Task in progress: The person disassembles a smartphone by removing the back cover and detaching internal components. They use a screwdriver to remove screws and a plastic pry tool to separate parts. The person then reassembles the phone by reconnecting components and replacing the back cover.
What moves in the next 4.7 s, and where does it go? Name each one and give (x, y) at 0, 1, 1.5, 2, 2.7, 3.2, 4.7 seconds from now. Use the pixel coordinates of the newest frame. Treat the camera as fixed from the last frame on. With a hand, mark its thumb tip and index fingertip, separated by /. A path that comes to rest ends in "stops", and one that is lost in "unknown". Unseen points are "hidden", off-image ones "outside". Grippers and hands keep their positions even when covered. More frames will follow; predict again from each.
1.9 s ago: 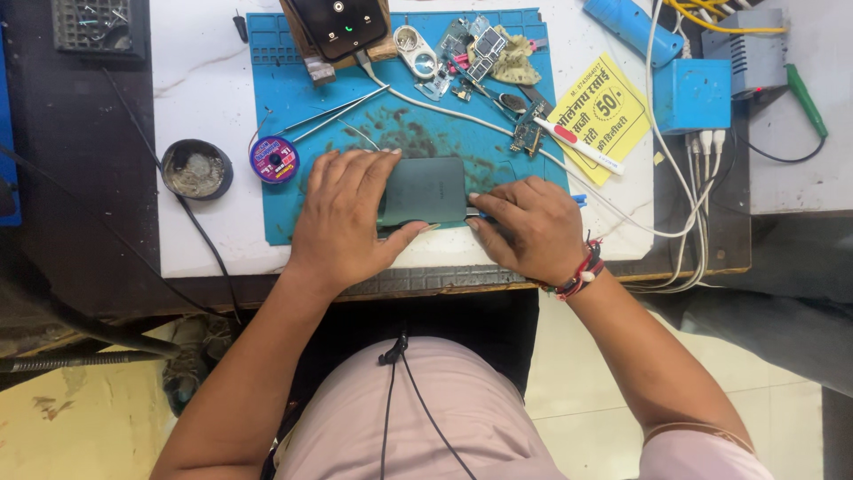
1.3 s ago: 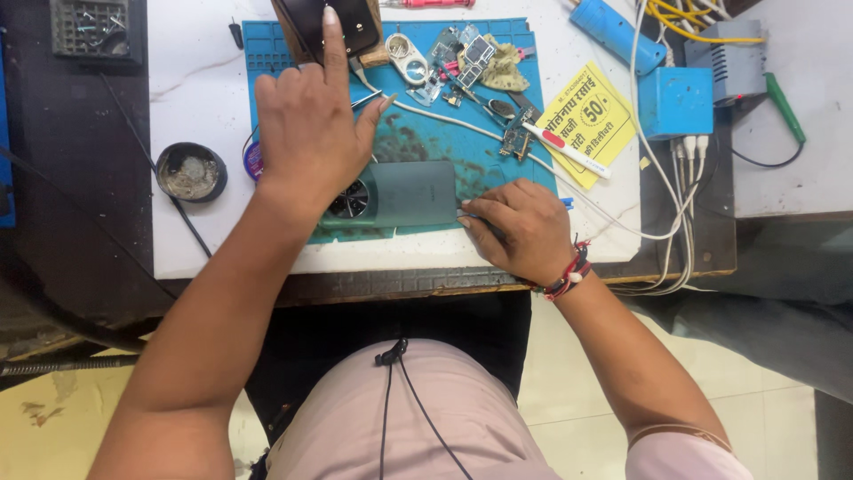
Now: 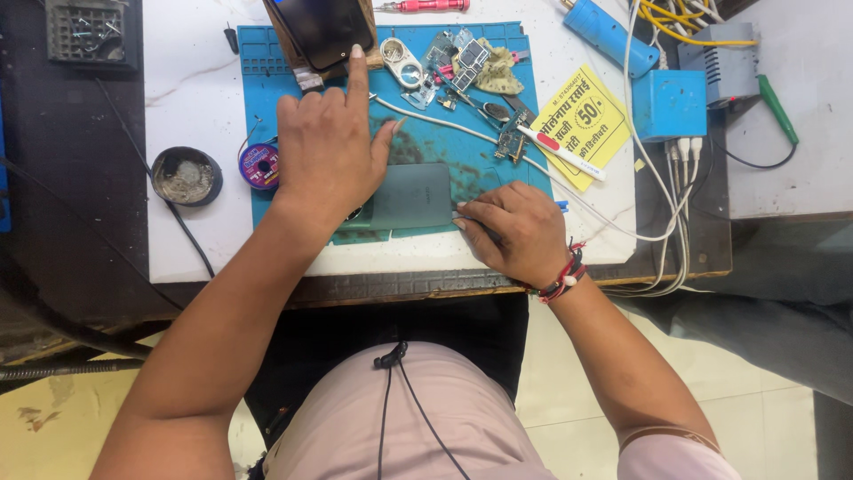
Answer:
smartphone body: (389, 196) (405, 200) (390, 196) (434, 175) (405, 166) (379, 160) (394, 181)
dark green phone back cover: (400, 196) (421, 202) (404, 199) (440, 178) (398, 182) (372, 166) hidden
blue pry tool: (536, 208) (538, 213) (542, 215) (571, 194) (598, 188) (597, 179) (522, 149)
left hand: (393, 127)/(354, 50) (432, 239)/(447, 163) (437, 233)/(459, 198) (456, 209)/(468, 150) (437, 204)/(405, 163) (430, 186)/(389, 168) (415, 180)/(369, 174)
right hand: (462, 224)/(464, 211) (464, 221)/(464, 207) (466, 218)/(469, 207) (482, 199)/(483, 181) (448, 192)/(433, 170) (438, 181)/(413, 159) (434, 203)/(440, 184)

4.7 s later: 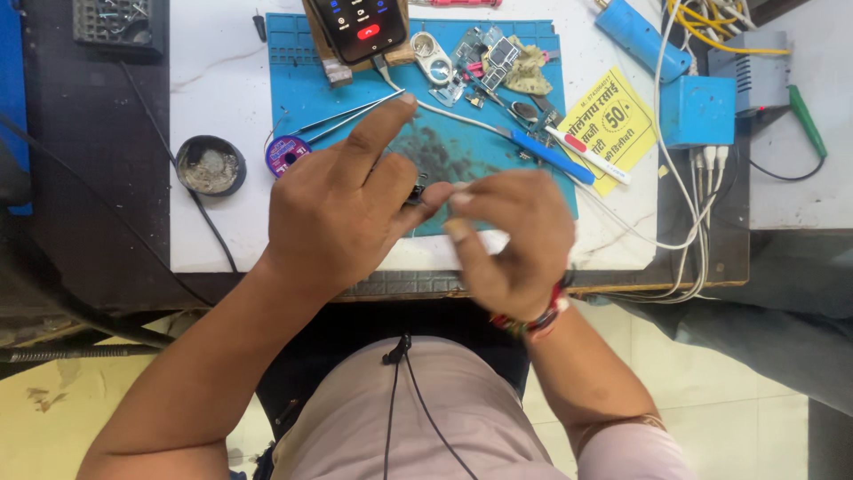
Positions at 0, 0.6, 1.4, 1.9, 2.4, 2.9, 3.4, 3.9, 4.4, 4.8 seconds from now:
smartphone body: (414, 191) (381, 210) (418, 245) (416, 218) (425, 227) (442, 218) (406, 169) (385, 152) stops
dark green phone back cover: hidden (377, 226) (418, 252) (411, 238) (420, 270) (430, 259) (437, 162) (416, 138) (425, 135) (427, 135)
left hand: (436, 190)/(390, 184) (420, 279)/(369, 182) (392, 173)/(463, 221) (386, 144)/(456, 183) (395, 154)/(458, 198) (424, 203)/(472, 227) (426, 171)/(449, 158) (429, 173)/(427, 139) (436, 180)/(431, 138) (436, 179)/(434, 141)
right hand: (456, 217)/(465, 199) (415, 218)/(436, 209) (429, 214)/(476, 213) (433, 205)/(450, 188) (474, 265)/(457, 245) (470, 235)/(479, 222) (445, 195)/(474, 147) (433, 194)/(430, 175) (441, 188)/(441, 170) (444, 187)/(443, 172)

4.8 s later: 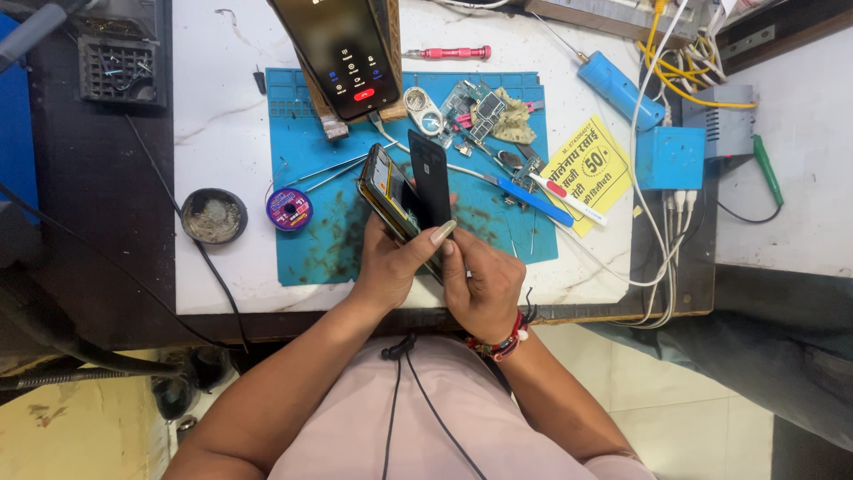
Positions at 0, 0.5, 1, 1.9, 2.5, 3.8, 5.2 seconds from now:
smartphone body: (395, 204) (394, 205) (390, 202) (396, 207) (396, 206) (412, 229) (417, 232)
dark green phone back cover: (431, 189) (426, 191) (423, 192) (425, 199) (425, 198) (454, 203) (483, 218)
left hand: (439, 231)/(436, 191) (442, 231)/(435, 191) (443, 229)/(433, 188) (445, 235)/(433, 187) (446, 235)/(433, 194) (460, 260)/(432, 200) (409, 226)/(429, 207)
right hand: (448, 240)/(446, 226) (448, 244)/(450, 227) (452, 261)/(450, 231) (458, 259)/(454, 236) (460, 259)/(460, 236) (484, 248)/(483, 222) (498, 251)/(479, 237)

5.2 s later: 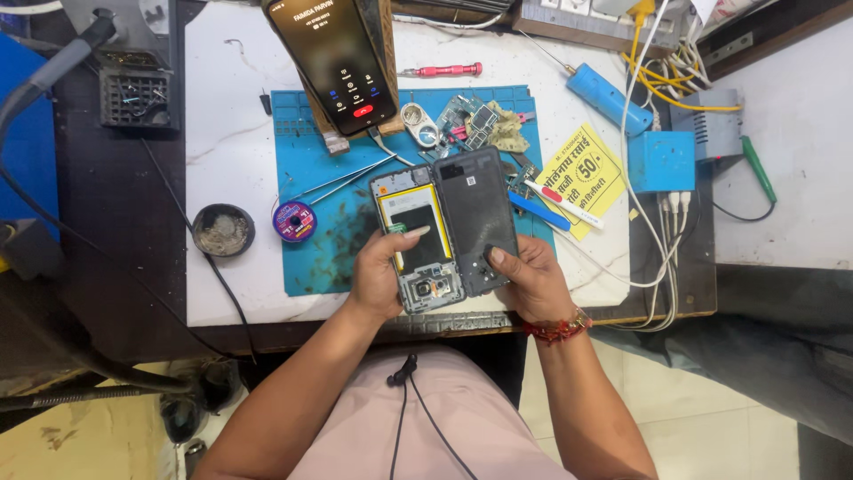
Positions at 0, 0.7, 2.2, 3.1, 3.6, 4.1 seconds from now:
smartphone body: (417, 240) (415, 242) (435, 237) (428, 235) stops
dark green phone back cover: (477, 220) (486, 232) (545, 153) stops
red screwdriver: (443, 71) (443, 71) (443, 71) (550, 91) (438, 201) (434, 203)
left hand: (409, 234)/(428, 215) (424, 227)/(429, 219) (432, 277)/(420, 199) (408, 274)/(376, 187) stops
right hand: (495, 254)/(477, 242) (474, 248)/(467, 240) (493, 222)/(503, 199) (560, 90)/(557, 78) (452, 209)/(469, 177) (447, 209)/(461, 178)

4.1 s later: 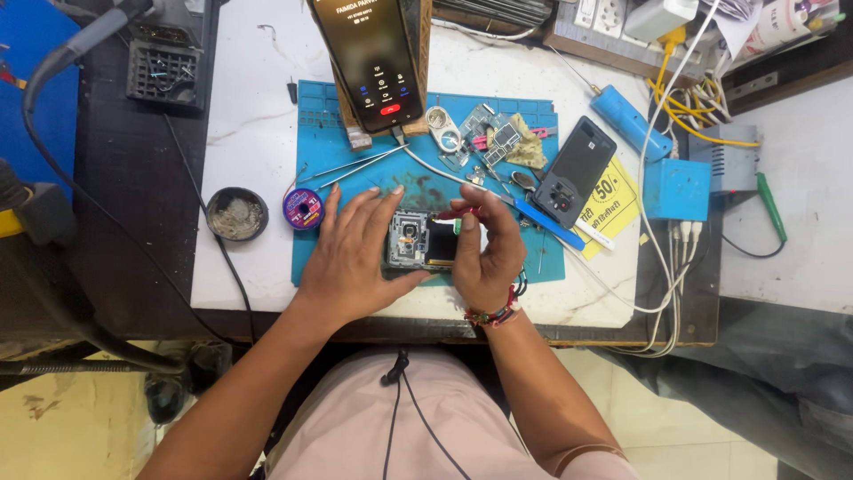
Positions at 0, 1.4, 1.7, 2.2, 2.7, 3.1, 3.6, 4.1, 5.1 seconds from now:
red screwdriver: (460, 212) (439, 204) (445, 201) (438, 199) (459, 191) (461, 193) (437, 207) (420, 198) (415, 201)
purple wire spool: (303, 208) (303, 208) (303, 208) (303, 208) (303, 208) (303, 208) (303, 208) (290, 189) (280, 194)
left hand: (425, 280)/(397, 190) (424, 280)/(399, 187) (424, 281)/(399, 188) (425, 280)/(399, 186) (426, 283)/(402, 192) (394, 237)/(392, 231) (400, 242)/(395, 234) (381, 193)/(382, 180) (416, 283)/(398, 183)
right hand: (468, 219)/(486, 189) (452, 198)/(442, 176) (459, 200)/(456, 173) (435, 203)/(438, 178) (473, 180)/(492, 143) (473, 193)/(495, 160) (430, 208)/(439, 190) (429, 193)/(420, 170) (426, 191)/(411, 167)

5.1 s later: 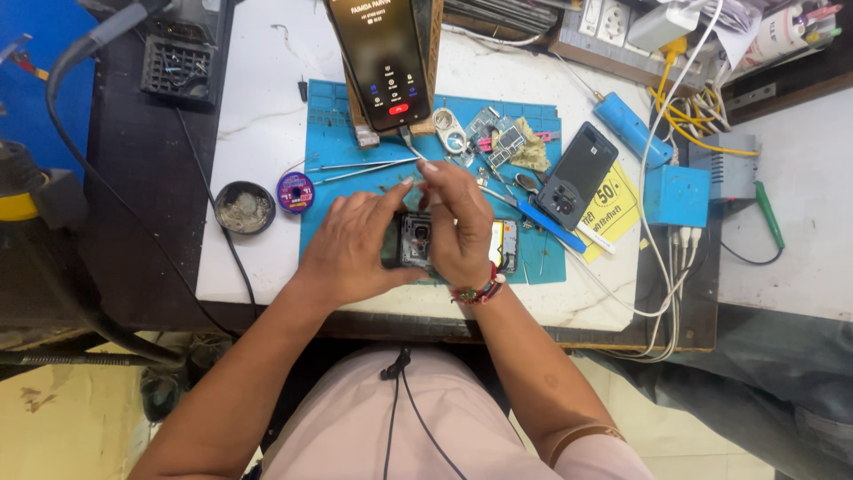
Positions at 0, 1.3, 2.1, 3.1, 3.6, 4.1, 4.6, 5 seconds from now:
red screwdriver: (425, 197) (443, 196) (428, 193) (419, 194) (419, 185) (440, 189) (448, 204) (434, 222)
left hand: (421, 280)/(407, 181) (399, 231)/(400, 209) (401, 231)/(404, 212) (360, 202)/(374, 164) (372, 207)/(385, 178) (410, 235)/(404, 204) (366, 213)/(383, 165) (382, 206)/(387, 181)
right hand: (435, 189)/(422, 164) (451, 199)/(466, 170) (423, 201)/(428, 178) (434, 191)/(425, 164) (415, 193)/(417, 165) (447, 188)/(469, 148) (451, 213)/(472, 182) (414, 228)/(428, 214)

